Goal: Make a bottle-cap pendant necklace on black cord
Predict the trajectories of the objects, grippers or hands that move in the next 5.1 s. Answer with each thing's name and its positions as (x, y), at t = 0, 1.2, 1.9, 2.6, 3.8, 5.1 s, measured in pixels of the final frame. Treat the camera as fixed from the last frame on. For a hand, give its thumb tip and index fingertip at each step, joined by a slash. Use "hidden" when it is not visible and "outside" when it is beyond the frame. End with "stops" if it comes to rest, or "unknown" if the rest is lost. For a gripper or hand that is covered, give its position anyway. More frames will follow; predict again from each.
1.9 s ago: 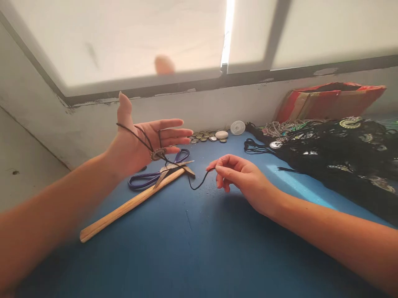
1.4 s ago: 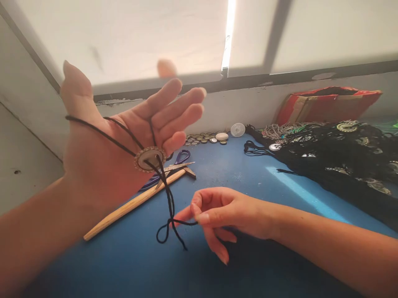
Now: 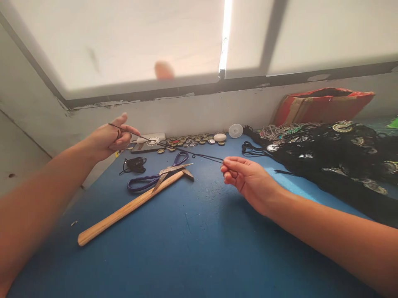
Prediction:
black cord with bottle-cap pendant: (171, 147) (167, 170) (196, 199) (197, 193) (199, 190) (201, 190)
left hand: (128, 114)/(139, 134) (142, 147)/(143, 149) (210, 178)/(206, 193) (206, 176)/(201, 188) (205, 182)/(209, 184) (206, 187)/(207, 185)
right hand: (223, 161)/(226, 163) (245, 141)/(247, 143) (207, 183)/(210, 187) (214, 183)/(209, 171) (211, 188)/(209, 194) (207, 190)/(210, 192)

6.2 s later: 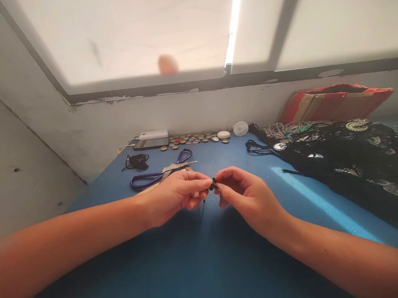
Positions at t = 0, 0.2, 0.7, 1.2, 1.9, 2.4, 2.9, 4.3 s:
black cord with bottle-cap pendant: (209, 189) (208, 188) (208, 187) (206, 188) (205, 191) (200, 189) (218, 178) (209, 179)
left hand: (215, 181)/(209, 192) (213, 181)/(207, 189) (212, 180)/(209, 188) (211, 179)/(209, 189) (210, 180)/(206, 190) (204, 180)/(193, 189) (215, 192)/(213, 192) (193, 178)/(192, 178)
right hand: (216, 184)/(216, 184) (218, 187)/(219, 182) (221, 180)/(222, 183) (218, 177)/(215, 179) (214, 181)/(211, 178) (220, 188)/(216, 189) (243, 157)/(242, 156) (225, 175)/(238, 173)

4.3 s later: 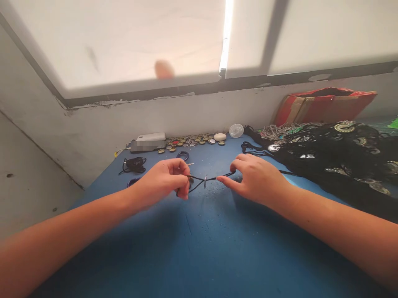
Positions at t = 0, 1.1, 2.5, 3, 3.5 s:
black cord with bottle-cap pendant: (205, 180) (224, 169) (182, 146) (190, 136) (223, 41)
left hand: (189, 180)/(188, 180) (197, 178)/(190, 182) (147, 128)/(143, 134) (142, 128)/(143, 133) (113, 80)/(112, 107)
right hand: (221, 176)/(233, 175) (240, 154)/(244, 164) (254, 137)/(247, 132) (265, 137)/(260, 131) (328, 56)/(325, 96)

